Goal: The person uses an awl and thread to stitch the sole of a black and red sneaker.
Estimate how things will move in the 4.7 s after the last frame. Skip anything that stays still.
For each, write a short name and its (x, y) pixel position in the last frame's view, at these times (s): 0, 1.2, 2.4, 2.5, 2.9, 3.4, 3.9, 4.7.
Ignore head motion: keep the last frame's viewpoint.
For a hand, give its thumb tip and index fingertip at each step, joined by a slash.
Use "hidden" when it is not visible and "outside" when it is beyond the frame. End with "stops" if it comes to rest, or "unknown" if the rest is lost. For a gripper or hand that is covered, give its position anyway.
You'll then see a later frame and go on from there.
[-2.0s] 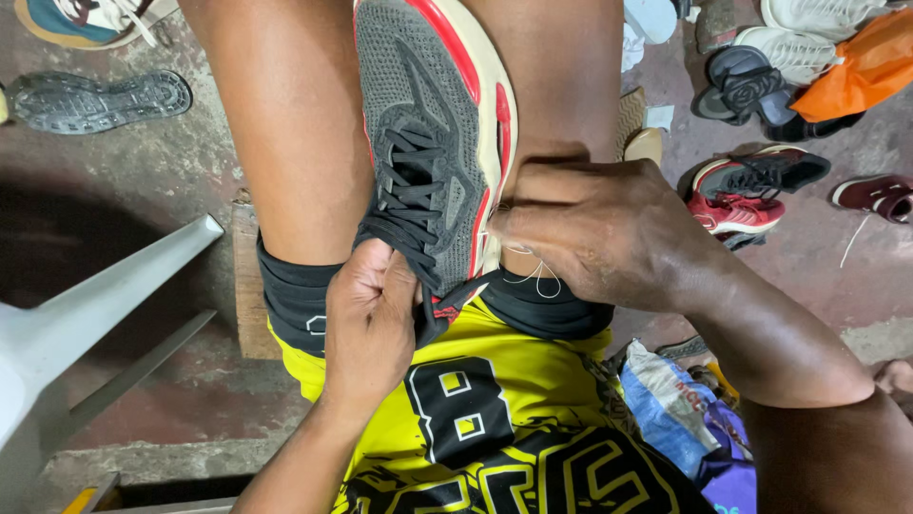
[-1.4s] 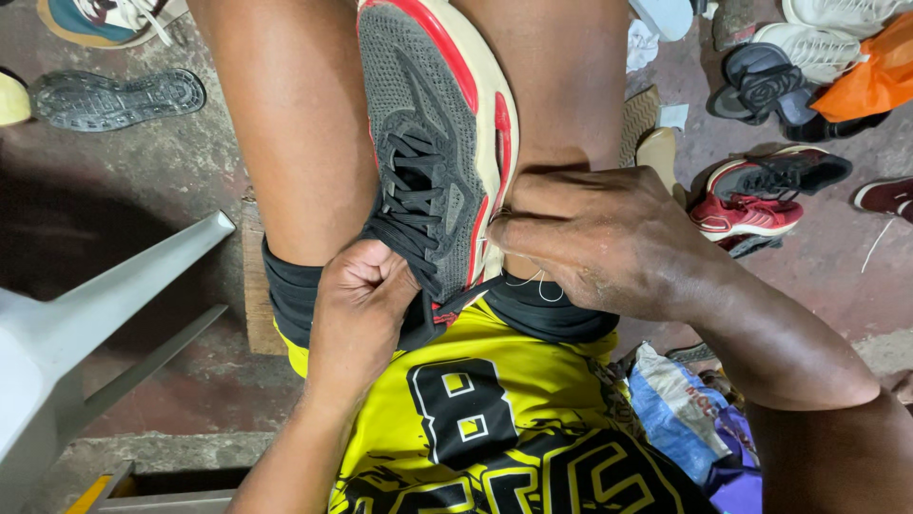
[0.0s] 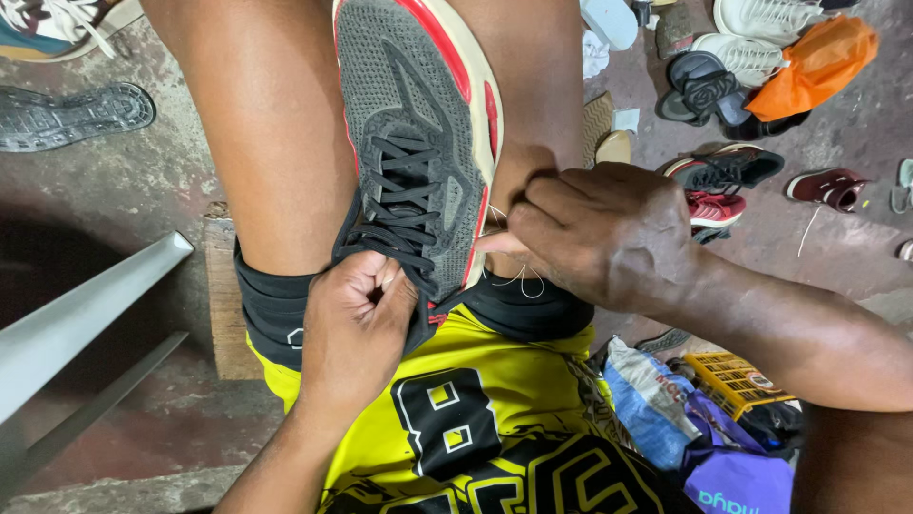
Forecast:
black and red sneaker with cream sole: (418, 160) (421, 125) (439, 138) (436, 139) (430, 145) (449, 147) (433, 153) (460, 154)
stitching awl: (482, 247) (524, 238) (578, 261) (575, 264) (572, 254) (564, 241) (701, 156) (536, 269)
white thread: (522, 277) (525, 252) (520, 249) (539, 250) (543, 251) (546, 247) (573, 245) (493, 276)
left hand: (405, 274)/(380, 306) (482, 255)/(487, 221) (482, 275)/(482, 237) (506, 278)/(514, 236) (510, 262)/(509, 237) (468, 250)/(467, 244) (415, 255)/(431, 205) (517, 304)/(534, 159)
right hand: (489, 254)/(543, 229) (548, 252)/(531, 225) (602, 278)/(597, 254) (599, 283)/(593, 254) (597, 277)/(592, 249) (549, 270)/(538, 240) (692, 168)/(704, 171) (500, 279)/(500, 259)

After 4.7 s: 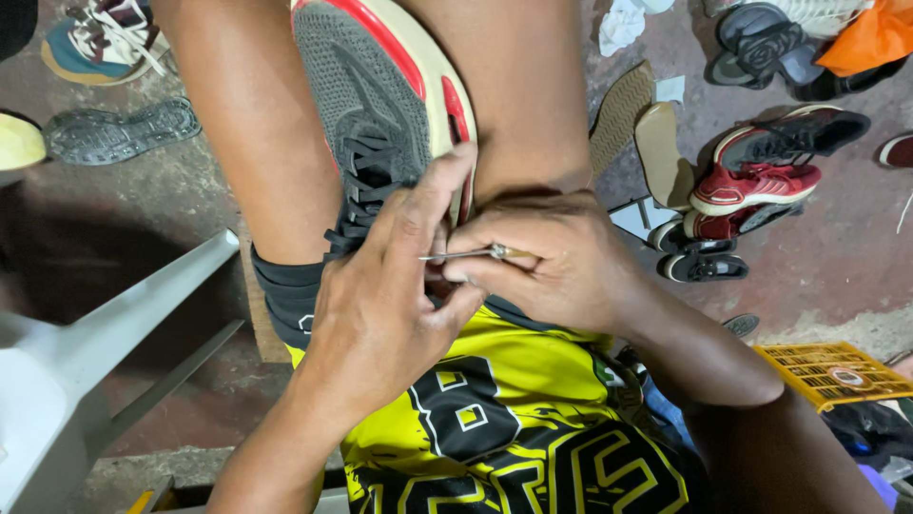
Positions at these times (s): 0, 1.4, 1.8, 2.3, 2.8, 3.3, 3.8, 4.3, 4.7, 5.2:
black and red sneaker with cream sole: (391, 146) (358, 145) (378, 185) (397, 174) (401, 170) (429, 155) (418, 166) (421, 160) (396, 163) (389, 154)
stitching awl: (496, 253) (567, 244) (574, 210) (517, 235) (507, 235) (507, 218) (516, 224) (509, 227) (496, 223) (546, 252)
white thread: (439, 263) (468, 252) (507, 226) (498, 223) (488, 219) (401, 308) (492, 217) (369, 315) (484, 210) (584, 198)
left hand: (480, 290)/(456, 141) (505, 305)/(433, 152) (266, 352)/(271, 342) (379, 308)/(362, 303) (343, 321)/(318, 319) (316, 374)/(328, 382) (384, 312)/(374, 289) (324, 284)/(292, 289) (375, 315)/(363, 281) (392, 281)/(378, 293)
right hand: (462, 266)/(458, 246) (587, 240)/(560, 199) (570, 231)/(542, 174) (480, 270)/(483, 182) (447, 266)/(471, 176) (471, 242)/(498, 182) (465, 241)/(490, 177) (457, 248)/(483, 174) (444, 250)/(465, 176) (522, 307)/(506, 177)

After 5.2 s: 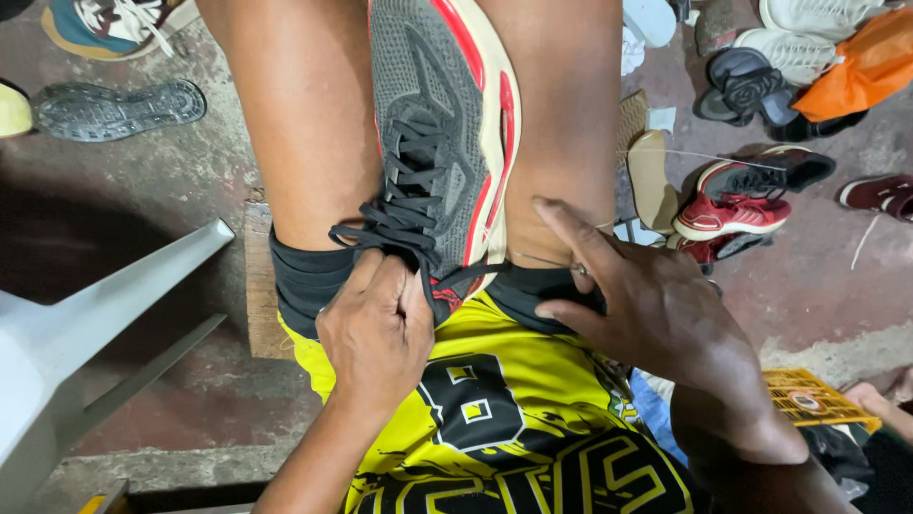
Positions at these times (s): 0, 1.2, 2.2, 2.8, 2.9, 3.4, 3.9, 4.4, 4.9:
black and red sneaker with cream sole: (439, 154) (436, 135) (433, 142) (434, 146) (433, 151) (434, 150) (438, 147) (444, 144) (449, 147)
stitching awl: (573, 267) (477, 230) (635, 209) (513, 219) (507, 221) (509, 220) (495, 216) (500, 216) (503, 220)
white thread: (613, 223) (564, 171) (544, 194) (555, 192) stops
left hand: (421, 276)/(406, 286) (419, 268)/(404, 287) (440, 258)/(447, 283) (452, 248)/(442, 279) (453, 246)/(438, 280) (438, 269)/(420, 285) (422, 257)/(435, 259) (428, 254)/(435, 259) (434, 261)/(424, 273)
right hand: (542, 317)/(545, 192) (421, 208)/(450, 213) (641, 196)/(602, 193) (535, 244)/(518, 203) (533, 246)/(512, 208) (544, 246)/(511, 201) (558, 253)/(507, 202) (564, 238)/(514, 203) (566, 254)/(528, 220)

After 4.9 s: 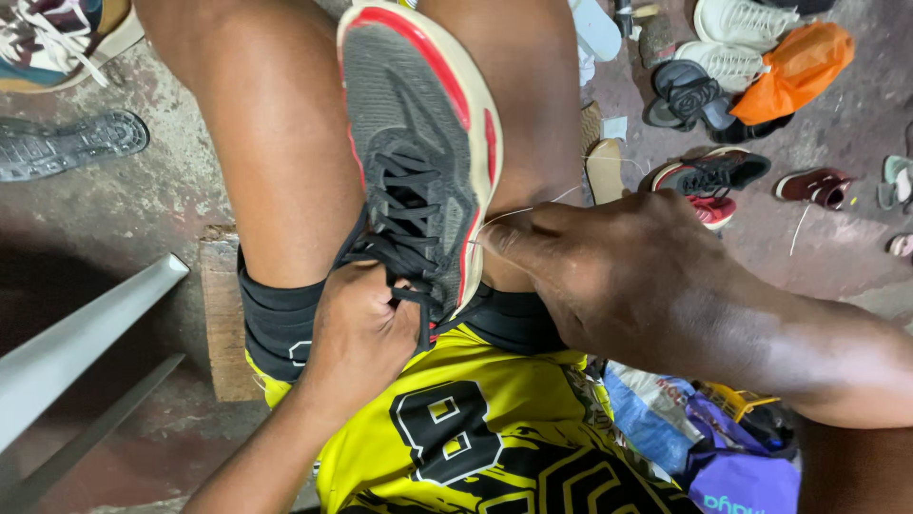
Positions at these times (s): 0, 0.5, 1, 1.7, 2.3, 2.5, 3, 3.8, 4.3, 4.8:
black and red sneaker with cream sole: (421, 168) (429, 172) (423, 170) (420, 164) (423, 163) (418, 168) (424, 164) (417, 174) (407, 182) (412, 193)
stitching awl: (482, 243) (482, 240) (464, 232) (485, 236) (480, 231) (478, 238) (479, 231) (479, 237) (478, 233) (486, 230)
white thread: (525, 210) (525, 210) (525, 210) (525, 210) (525, 210) (525, 210) (525, 210) (474, 237) (379, 322) (311, 348)
left hand: (415, 284)/(407, 297) (418, 286)/(409, 292) (415, 274)/(422, 275) (401, 275)/(402, 281) (401, 264)/(396, 282) (408, 271)/(406, 280) (406, 269)/(404, 286) (398, 290)/(391, 308) (333, 355)/(343, 343) (258, 376)/(256, 365)
right hand: (547, 272)/(507, 242) (511, 238)/(479, 236) (487, 239)/(466, 241) (507, 239)/(483, 229) (497, 234)/(487, 231) (498, 241)/(477, 227) (497, 233)/(493, 230) (497, 243)/(486, 235) (494, 238)/(486, 224) (486, 235)/(477, 221)

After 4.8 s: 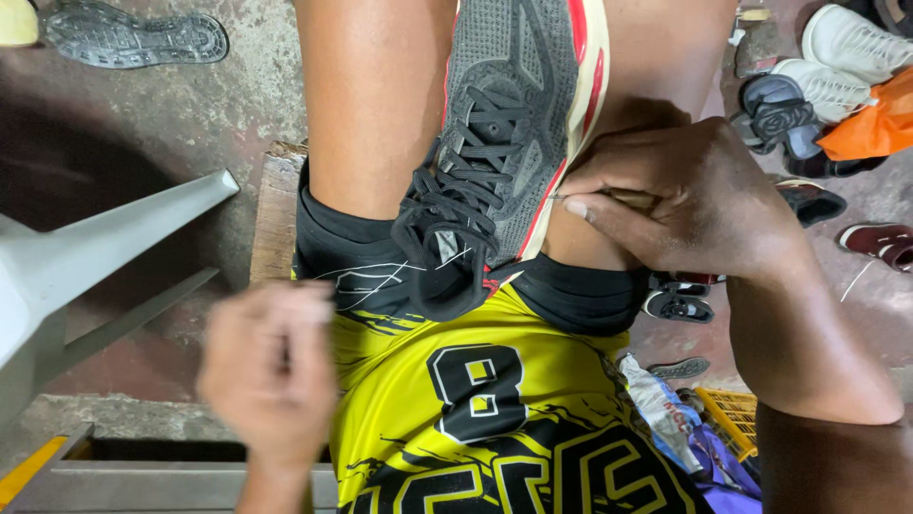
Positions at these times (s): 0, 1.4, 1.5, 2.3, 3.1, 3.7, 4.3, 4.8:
black and red sneaker with cream sole: (506, 143) (484, 133) (483, 131) (490, 134) (492, 136) (486, 141) (487, 137) (497, 116)
stitching awl: (573, 196) (559, 206) (562, 203) (565, 203) (552, 204) (545, 204) (538, 204) (573, 200)
white thread: (374, 277) (527, 214) (527, 214) (528, 217) (530, 205) (537, 203) (544, 201) (546, 200)
left hand: (314, 295)/(317, 283) (452, 238)/(436, 262) (452, 236)/(440, 259) (453, 227)/(444, 245) (462, 219)/(478, 223) (434, 236)/(430, 258) (441, 238)/(433, 261) (421, 217)/(405, 195)
right hand: (572, 201)/(566, 184) (601, 222)/(567, 197) (595, 217)/(568, 192) (591, 217)/(574, 203) (593, 223)/(566, 192) (579, 245)/(581, 210) (544, 217)/(593, 212) (613, 228)/(596, 190)

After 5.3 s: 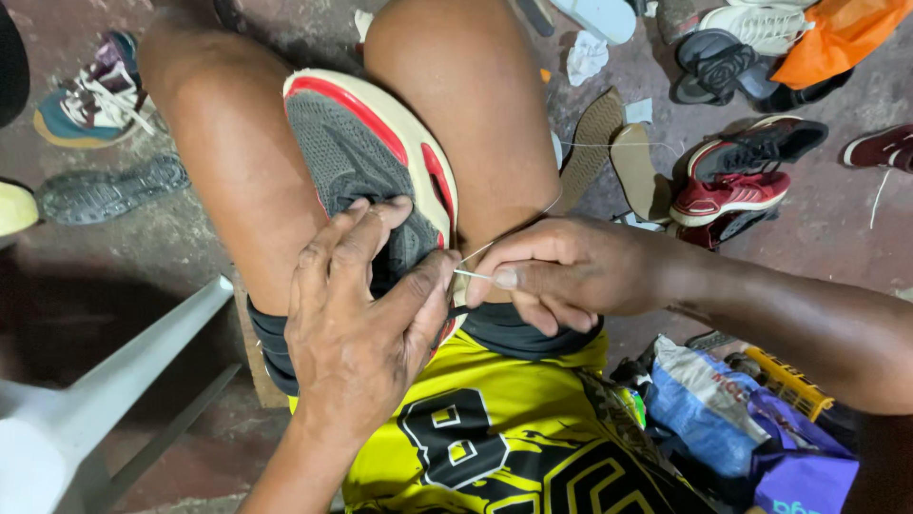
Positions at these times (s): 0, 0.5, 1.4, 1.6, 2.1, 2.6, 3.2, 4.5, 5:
black and red sneaker with cream sole: (374, 193) (371, 181) (371, 201) (366, 205) (371, 209) (361, 191) (348, 199) (396, 220) (398, 208)
stitching awl: (492, 278) (505, 264) (547, 264) (538, 259) (537, 267) (537, 277) (839, 80) (502, 272) (489, 258)
white thread: (479, 257) (479, 247) (481, 258) (480, 255) (481, 252) (463, 307) (490, 243) (363, 351) (336, 352)
left hand: (445, 282)/(440, 256) (449, 276)/(447, 245) (473, 301)/(460, 278) (461, 292)/(457, 270) (417, 284)/(414, 284) (467, 312)/(435, 225) (478, 334)/(386, 218) (370, 355)/(339, 377) (284, 396)/(269, 408)
right hand: (497, 276)/(478, 306) (512, 271)/(510, 305) (571, 288)/(564, 263) (564, 277)/(553, 254) (521, 290)/(515, 285) (498, 308)/(497, 292) (811, 86)/(841, 77) (449, 324)/(468, 212) (437, 289)/(465, 183)

